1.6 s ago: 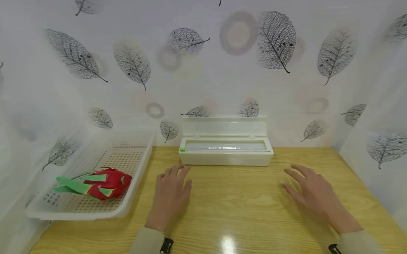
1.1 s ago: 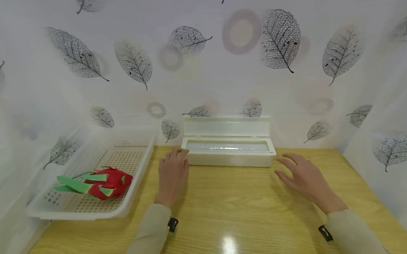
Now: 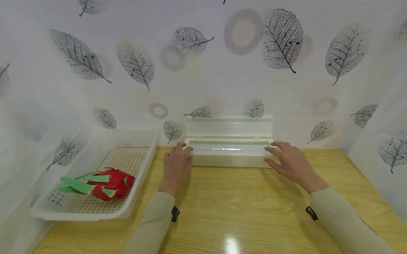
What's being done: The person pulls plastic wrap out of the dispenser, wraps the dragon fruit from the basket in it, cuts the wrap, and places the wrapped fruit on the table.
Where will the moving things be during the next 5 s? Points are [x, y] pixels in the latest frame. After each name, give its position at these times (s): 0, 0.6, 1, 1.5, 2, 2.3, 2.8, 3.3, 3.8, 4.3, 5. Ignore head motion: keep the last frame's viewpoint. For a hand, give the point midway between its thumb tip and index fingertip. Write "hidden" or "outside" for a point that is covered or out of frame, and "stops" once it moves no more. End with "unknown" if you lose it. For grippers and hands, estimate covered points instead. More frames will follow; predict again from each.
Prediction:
left hand: [192, 153] [193, 154] [192, 153] [192, 150] [187, 147] [190, 145] [192, 144] [193, 143] [195, 141] [192, 141] [200, 143]

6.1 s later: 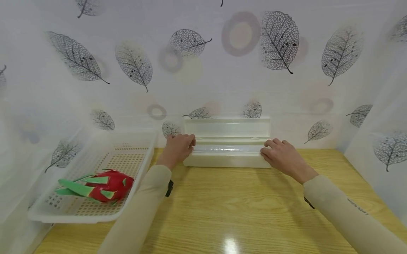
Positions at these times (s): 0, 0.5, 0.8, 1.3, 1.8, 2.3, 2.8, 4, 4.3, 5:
left hand: [193, 148] [190, 146] [186, 146] [188, 144] [187, 144] [187, 144] [187, 143] [186, 138] stops
right hand: [263, 155] [263, 153] [266, 153] [268, 150] [269, 147] [268, 144] [268, 141] [268, 136] stops

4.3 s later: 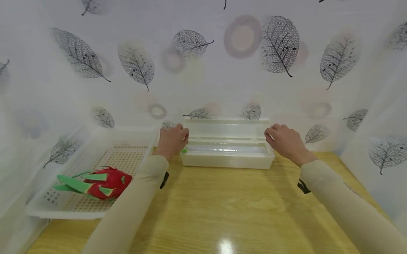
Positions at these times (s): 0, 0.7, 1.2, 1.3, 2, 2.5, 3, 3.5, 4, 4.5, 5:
left hand: [186, 138] [186, 137] [186, 136] [186, 136] [186, 134] [186, 132] [186, 130] [183, 128] [181, 127] [183, 126] [184, 124]
right hand: [267, 137] [268, 136] [268, 134] [268, 134] [269, 132] [270, 130] [273, 131] [276, 131] [278, 130] [278, 128] [279, 126]

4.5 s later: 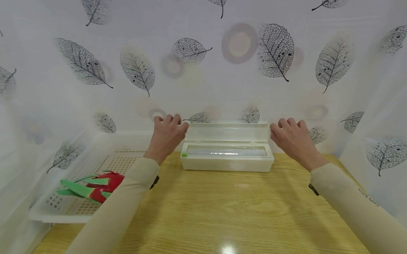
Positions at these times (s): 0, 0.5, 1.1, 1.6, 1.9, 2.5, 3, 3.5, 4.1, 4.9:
left hand: [183, 130] [183, 128] [183, 128] [183, 127] [183, 126] [183, 124] [183, 123] [183, 122] [183, 120] [182, 117]
right hand: [276, 130] [276, 129] [277, 127] [277, 125] [278, 125] [278, 124] [278, 122] [278, 121] [279, 118] [280, 116]

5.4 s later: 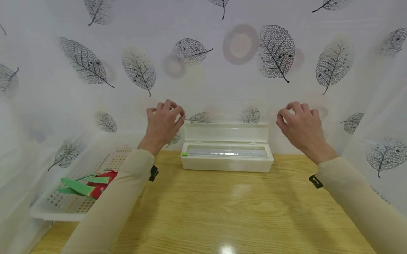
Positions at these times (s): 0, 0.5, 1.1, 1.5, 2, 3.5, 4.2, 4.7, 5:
clear plastic wrap: [229, 134] [229, 134] [230, 134] [230, 133] [230, 132] [231, 129] [231, 127] stops
left hand: [183, 116] [183, 115] [183, 114] [184, 112] [183, 110] [182, 104] [182, 99] stops
right hand: [281, 115] [282, 114] [283, 113] [284, 112] [285, 110] [288, 104] [289, 99] [289, 96] [288, 94]

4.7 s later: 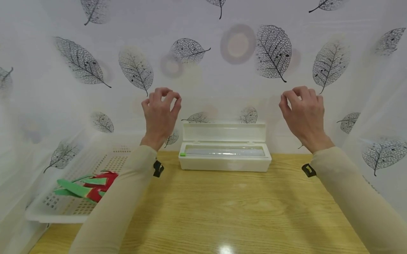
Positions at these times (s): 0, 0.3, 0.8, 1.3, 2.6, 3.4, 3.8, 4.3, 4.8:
clear plastic wrap: [228, 126] [228, 125] [228, 123] [227, 121] [227, 118] [228, 116] [228, 115] [229, 113] [229, 111]
left hand: [179, 98] [178, 97] [177, 96] [176, 94] [175, 87] [175, 83] [174, 80] [175, 76] [173, 73]
right hand: [286, 96] [286, 94] [283, 88] [283, 84] [286, 79] [288, 75] [289, 73] [291, 69] [292, 66]

